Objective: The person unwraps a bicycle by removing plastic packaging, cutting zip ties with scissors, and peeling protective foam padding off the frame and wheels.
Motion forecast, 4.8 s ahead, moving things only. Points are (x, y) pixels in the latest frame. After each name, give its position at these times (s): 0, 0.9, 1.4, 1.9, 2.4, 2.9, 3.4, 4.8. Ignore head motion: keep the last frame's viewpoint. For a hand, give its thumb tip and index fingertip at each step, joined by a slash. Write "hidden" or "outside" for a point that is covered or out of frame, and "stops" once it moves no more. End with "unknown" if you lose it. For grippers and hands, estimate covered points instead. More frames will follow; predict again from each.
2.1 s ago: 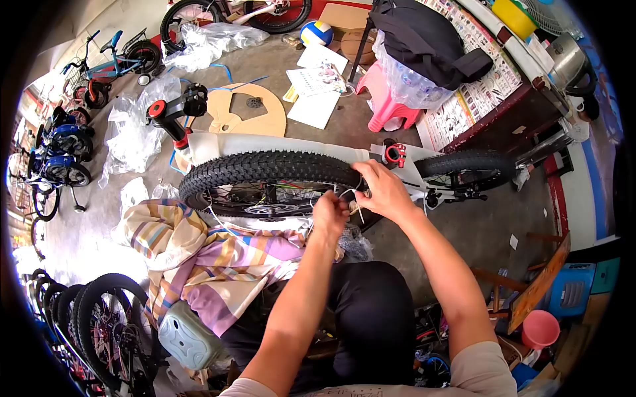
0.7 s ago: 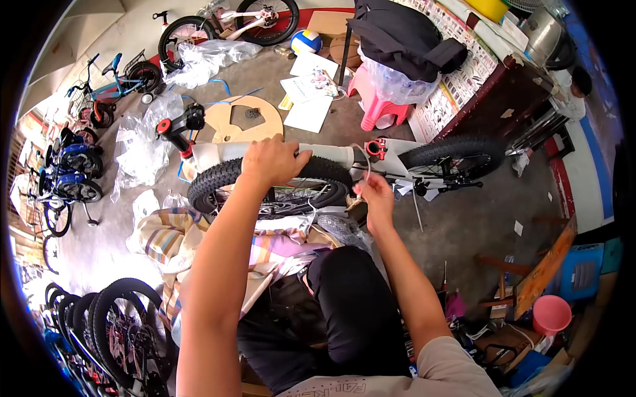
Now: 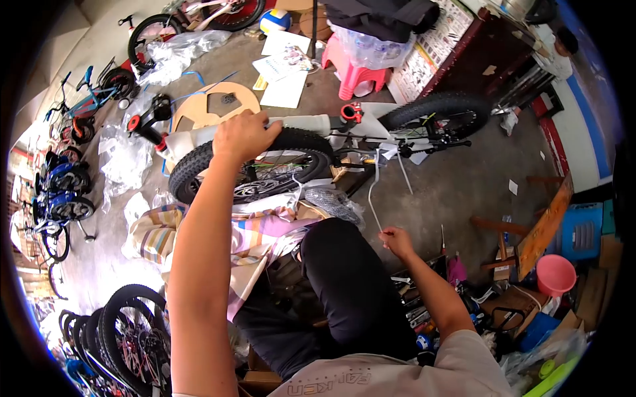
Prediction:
bicycle front wheel with knobby black tire: (252, 167) (249, 168) (222, 177) (242, 174) (247, 170) stops
left hand: (278, 123)/(264, 125) (277, 124)/(260, 124) (219, 125)/(207, 114) (203, 207)/(206, 207) (206, 199)/(211, 198) (200, 206)/(200, 204) (201, 204)/(200, 201) (203, 201)/(201, 200)
right hand: (378, 235)/(381, 237) (590, 252)/(592, 261) (261, 159)/(246, 129) (246, 152)/(234, 127) (210, 217)/(206, 209) (208, 200)/(212, 200) (208, 201)/(208, 201) (207, 198)/(205, 197)

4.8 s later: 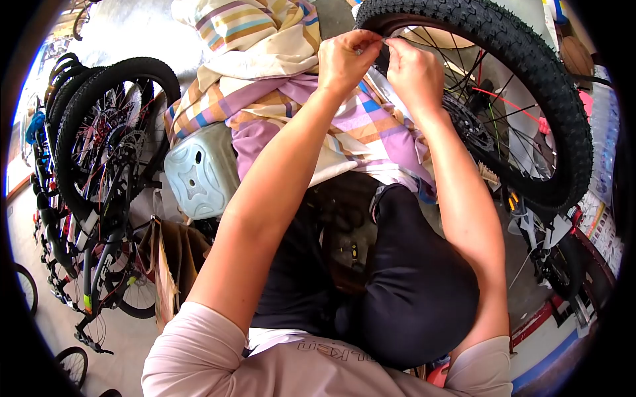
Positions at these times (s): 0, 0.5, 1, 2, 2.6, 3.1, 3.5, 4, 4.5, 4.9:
bicycle front wheel with knobby black tire: (475, 94) (475, 94) (475, 94) (481, 92) (475, 96) (479, 88) (513, 112) (532, 133) (538, 146) (538, 137)
black-handled scissors: hidden hidden hidden hidden (333, 204) (339, 203) (332, 199) (329, 70) (364, 87) (379, 90)
left hand: (378, 44)/(374, 38) (382, 47)/(374, 41) (381, 49)/(374, 43) (353, 201)/(351, 202) (342, 225)/(337, 221) (348, 215)/(343, 216) (366, 248)/(346, 245) (328, 105)/(312, 92) (414, 113)/(400, 123) (430, 104)/(422, 121)
right hand: (391, 49)/(387, 43) (395, 56)/(391, 48) (392, 57)/(389, 45) (592, 119)/(584, 110) (591, 116)/(581, 111) (591, 118)/(585, 116) (592, 119)/(578, 124) (588, 116)/(572, 121) stops

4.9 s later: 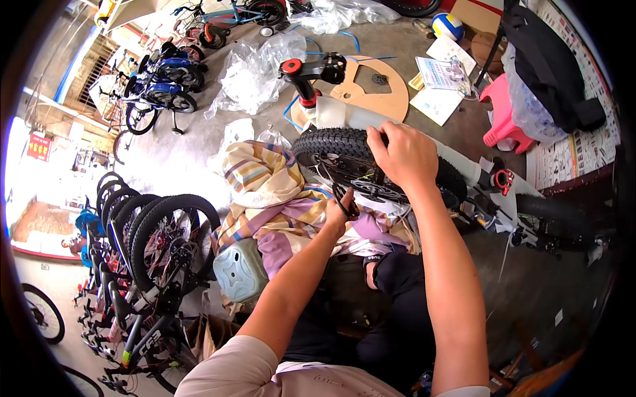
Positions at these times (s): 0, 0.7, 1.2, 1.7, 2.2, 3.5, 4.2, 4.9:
bicycle front wheel with knobby black tire: (373, 167) (360, 166) (365, 164) (369, 166) (368, 164) (370, 164) (371, 165) (377, 168)
black-handled scissors: (339, 195) (337, 196) (346, 228) (373, 251) (392, 214) (394, 221) (395, 223) (329, 249)
left hand: (351, 188)/(353, 201) (349, 193)/(348, 210) (356, 236)/(352, 246) (364, 267)/(354, 264) (392, 225)/(380, 218) (389, 230)/(378, 227) (386, 236)/(381, 235) (338, 264)/(324, 266)
right hand: (371, 131)/(386, 140) (372, 129)/(387, 139) (380, 127)/(390, 129) (384, 173)/(396, 136) (385, 175)/(396, 137) (384, 175)/(395, 138) (386, 176)/(396, 139) (395, 156)/(406, 138)

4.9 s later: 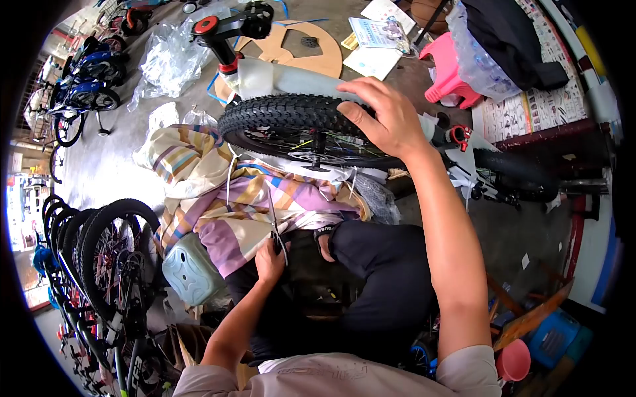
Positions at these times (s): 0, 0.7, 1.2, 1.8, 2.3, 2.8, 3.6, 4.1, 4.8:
bicycle front wheel with knobby black tire: (316, 133) (378, 189) (321, 208) (297, 211) (309, 209) (319, 198) (277, 222) (125, 343) (93, 323)
black-handled scissors: (275, 228) (316, 223) (207, 261) (238, 232) (340, 210) (407, 193) (413, 209) stops
left hand: (288, 243)/(274, 248) (298, 232)/(305, 217) (209, 259)/(228, 256) (257, 250)/(241, 249) (372, 189)/(373, 185) (395, 200)/(404, 182) (287, 283)/(296, 248) (127, 352)/(112, 297) (58, 313)/(61, 308)
right hand: (339, 116)/(349, 94) (464, 146)/(461, 118) (447, 143)/(461, 124) (449, 142)/(461, 122) (451, 146)/(468, 123) (409, 212)/(416, 212) (441, 178)/(443, 170) (424, 109)/(434, 118) (426, 106)/(437, 109)

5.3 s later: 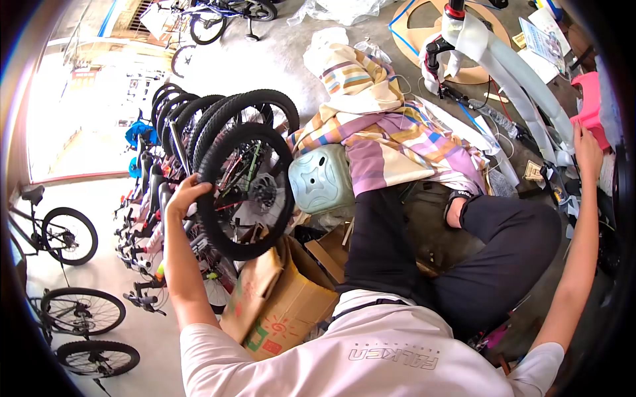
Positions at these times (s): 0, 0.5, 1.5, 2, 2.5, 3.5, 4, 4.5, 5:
bicycle front wheel with knobby black tire: (246, 191) (265, 186) (276, 171) stops
black-handled scissors: (530, 217) (530, 217) (530, 217) (530, 217) (530, 217) (530, 217) (524, 220) (552, 246) (598, 259)
left hand: (206, 186)/(206, 175) (250, 185)/(216, 164) (506, 165)/(524, 145) (552, 127)/(562, 106) (547, 130)/(561, 104) (552, 133)/(565, 107) (551, 131)/(563, 107) (563, 124)/(574, 118) (587, 240)/(589, 236)
right hand: (578, 123)/(582, 128) (578, 125)/(582, 128) (596, 190)/(604, 186) (564, 218)/(568, 214) (579, 228)/(584, 229) (577, 246)/(577, 244) (502, 235)/(503, 241) (541, 279)/(535, 280) (586, 294)/(581, 293)

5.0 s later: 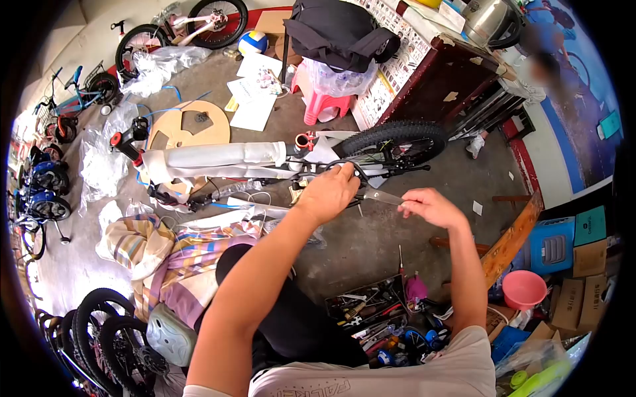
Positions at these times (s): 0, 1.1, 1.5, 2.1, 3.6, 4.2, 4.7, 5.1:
black-handled scissors: (366, 189) (336, 181) (341, 182) (323, 158) (306, 195) (213, 285) (219, 292) (234, 291)
small black plastic axle cap: hidden (358, 185) (360, 185) (365, 224) (328, 269) hidden hidden hidden
left hand: (345, 191)/(344, 187) (324, 196)/(312, 189) (325, 194)/(319, 189) (318, 178)/(308, 174) (296, 198)/(294, 198) (226, 289)/(217, 297) (229, 298)/(221, 306) (241, 301)/(234, 301)
right hand: (403, 206)/(400, 211) (355, 175)/(359, 174) (358, 175)/(361, 174) (372, 204)/(365, 210) (325, 256)/(324, 257) (337, 188)/(348, 185) (335, 214)/(340, 219) (326, 212)/(329, 207)

